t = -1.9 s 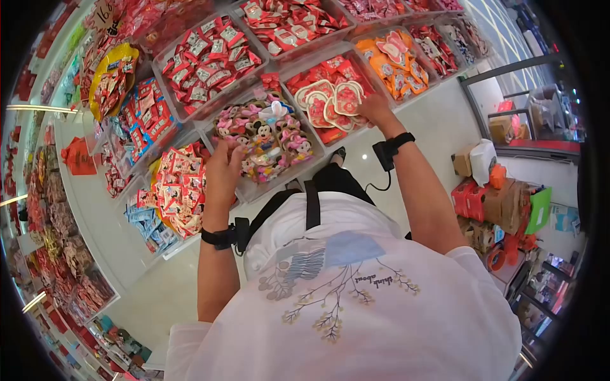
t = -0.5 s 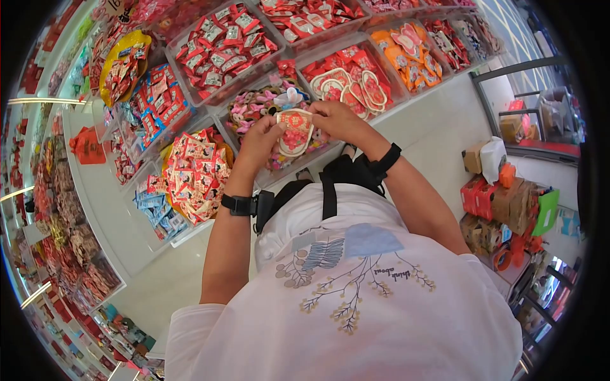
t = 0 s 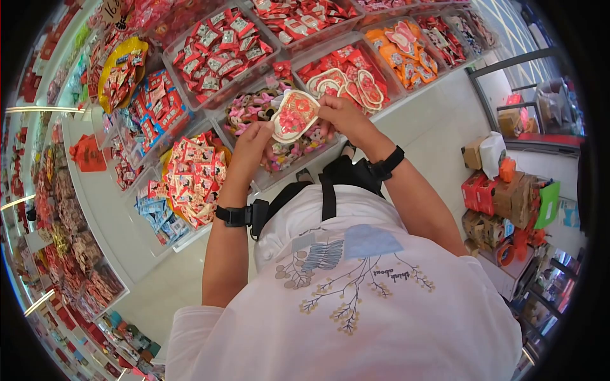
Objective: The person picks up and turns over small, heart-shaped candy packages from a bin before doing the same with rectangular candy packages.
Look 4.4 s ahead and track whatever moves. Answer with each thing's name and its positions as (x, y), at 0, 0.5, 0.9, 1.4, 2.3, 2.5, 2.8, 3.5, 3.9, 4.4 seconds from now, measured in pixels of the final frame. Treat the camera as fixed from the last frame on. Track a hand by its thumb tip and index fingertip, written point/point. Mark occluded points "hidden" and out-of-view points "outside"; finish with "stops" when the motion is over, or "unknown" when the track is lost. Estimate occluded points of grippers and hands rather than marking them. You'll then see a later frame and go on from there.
red and cream candy package: (295, 115) (285, 117) (285, 116) (283, 116) (282, 118) (283, 117) (282, 118) (257, 130) (256, 140) (257, 141)
left hand: (272, 125)/(275, 133) (257, 107)/(262, 110) (250, 104)/(260, 110) (251, 108)/(260, 108) (257, 107)/(263, 106) (259, 107)/(263, 106) (257, 106)/(262, 109) (245, 121)/(242, 119) (243, 132)/(241, 129) (243, 134)/(240, 130)
right hand: (317, 110)/(317, 115) (304, 124)/(302, 129) (304, 121)/(301, 126) (300, 122)/(298, 127) (298, 127)/(297, 131) (298, 126)/(296, 128) (299, 126)/(297, 130) (315, 115)/(308, 118) (333, 110)/(329, 113) (368, 94)/(376, 85)

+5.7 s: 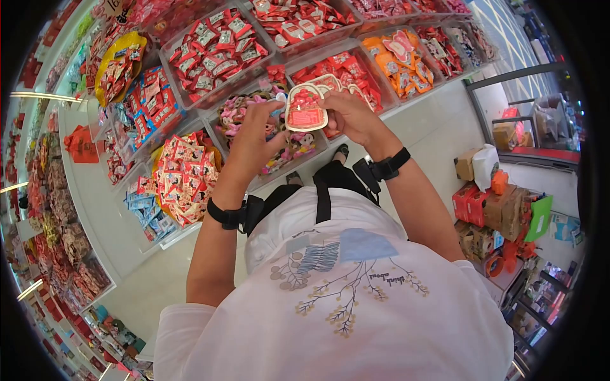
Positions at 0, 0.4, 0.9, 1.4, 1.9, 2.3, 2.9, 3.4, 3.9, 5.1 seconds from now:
red and cream candy package: (306, 108) (280, 135) (286, 139) (322, 115) (323, 118) (322, 119) (325, 116) (340, 110) stops
left hand: (283, 129)/(281, 106) (267, 137)/(267, 129) (267, 129)/(268, 128) (245, 104)/(244, 99) (241, 106)/(243, 102) (233, 109)/(233, 103) (264, 142)/(263, 136) (277, 145)/(276, 141) (282, 143)/(282, 141) (275, 88)/(281, 80)
right hand: (321, 100)/(323, 107) (297, 124)/(296, 131) (292, 132)/(295, 135) (330, 110)/(330, 117) (330, 112)/(334, 120) (332, 114)/(333, 119) (333, 111)/(332, 115) (348, 107)/(349, 112) stops

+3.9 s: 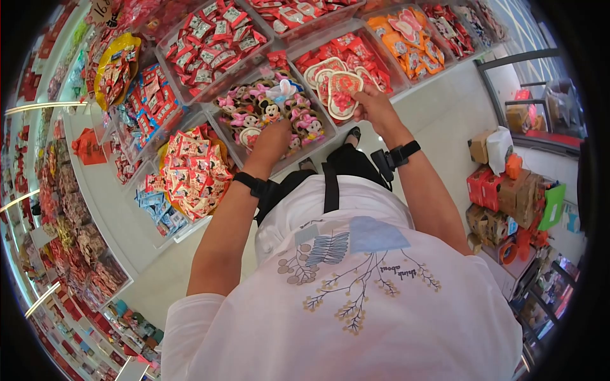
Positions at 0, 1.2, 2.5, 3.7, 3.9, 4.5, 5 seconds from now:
red and cream candy package: (343, 94) (345, 95) (345, 96) (310, 96) (310, 99) (298, 106) (300, 103)
left hand: (289, 132)/(288, 129) (277, 76)/(282, 67) (263, 150)/(265, 144) (235, 115)/(232, 108) (237, 116)/(233, 112) (252, 102)/(248, 94) (262, 103)/(260, 95)
right hand: (352, 91)/(351, 95) (353, 91)/(352, 96) (355, 92)/(351, 94) (321, 94)/(316, 95) (320, 95)/(315, 97) (309, 103)/(306, 102) (309, 99)/(308, 99)

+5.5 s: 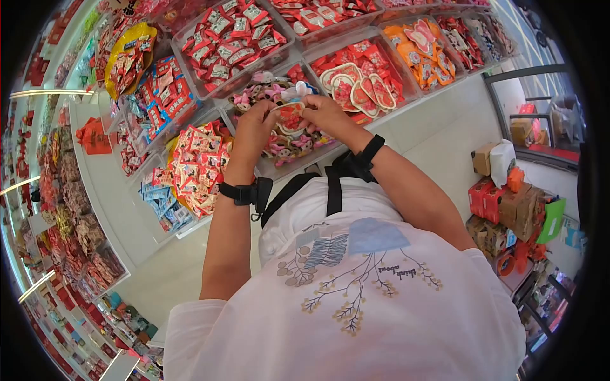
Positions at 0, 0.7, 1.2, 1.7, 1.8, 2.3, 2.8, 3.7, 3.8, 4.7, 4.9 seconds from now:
red and cream candy package: (364, 99) (365, 97) (363, 98) (363, 98) (348, 84) (298, 111) (296, 117) (296, 146) (296, 148) (272, 141) (267, 140)
left hand: (277, 112)/(275, 109) (280, 119)/(275, 116) (265, 117)/(260, 110) (262, 116)/(260, 111) (271, 107)/(273, 105) (283, 104)/(286, 103) (273, 104)/(278, 102) (285, 138)/(283, 135) (289, 143)/(286, 140) (282, 111)/(280, 104) (265, 107)/(264, 106)
right hand: (301, 111)/(298, 110) (371, 95)/(368, 93) (372, 91)/(383, 89) (365, 84)/(374, 72) (342, 93)/(350, 70) (302, 121)/(306, 85) (314, 108)/(311, 111) (329, 110)/(324, 111) (330, 111)/(325, 111) (334, 113)/(329, 113) (322, 112)/(319, 110)

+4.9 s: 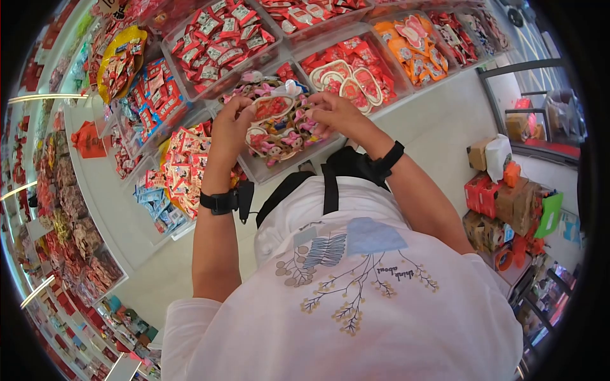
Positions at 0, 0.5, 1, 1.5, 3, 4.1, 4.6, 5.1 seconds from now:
red and cream candy package: (272, 108) (259, 118) (271, 112) (279, 128) (285, 125) stops
red and cream candy package: (354, 94) (354, 94) (354, 94) (354, 94) (353, 60) (264, 151) (268, 159) (273, 159)
left hand: (253, 107)/(253, 106) (239, 127)/(243, 128) (227, 127)/(228, 124) (238, 139)/(239, 136) (271, 138)/(265, 129) (227, 170)/(224, 166) (227, 181)/(224, 176) (238, 168)/(236, 164)
right hand: (310, 111)/(308, 109) (289, 102)/(293, 101) (277, 95)/(277, 93) (282, 112)/(280, 111) (371, 65)/(371, 66) (262, 143)/(263, 138) (267, 153)/(267, 148) (351, 85)/(355, 83)

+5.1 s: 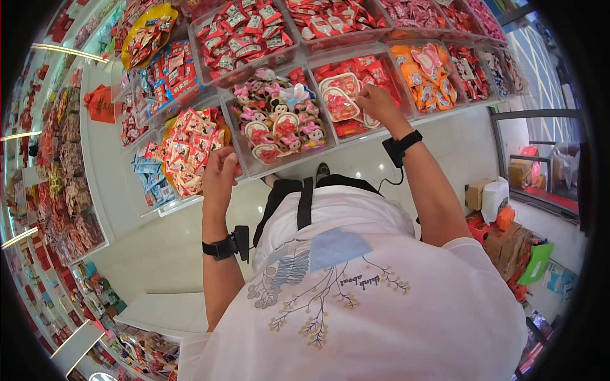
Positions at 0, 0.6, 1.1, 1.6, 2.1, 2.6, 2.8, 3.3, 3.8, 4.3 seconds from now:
red and cream candy package: (341, 104) (340, 99) (312, 107) (289, 114) (281, 118) (259, 135) (259, 151) (265, 157) (266, 153) (268, 146)
left hand: (233, 155)/(232, 151) (247, 154)/(247, 151) (276, 108)/(280, 106) (263, 113)/(271, 115) (252, 117)/(262, 119) (242, 130)/(243, 129) (247, 144)/(245, 143) (257, 157)/(254, 153) (260, 166)/(261, 165) (257, 155)/(257, 154)
right hand: (357, 99)/(361, 99) (353, 97)/(353, 99) (333, 95)/(330, 100) (310, 113)/(302, 114) (303, 123)/(297, 124) (314, 121)/(310, 123) (315, 129)/(311, 132) (311, 137)/(307, 137) (314, 138)/(313, 142) (333, 125)/(331, 128)

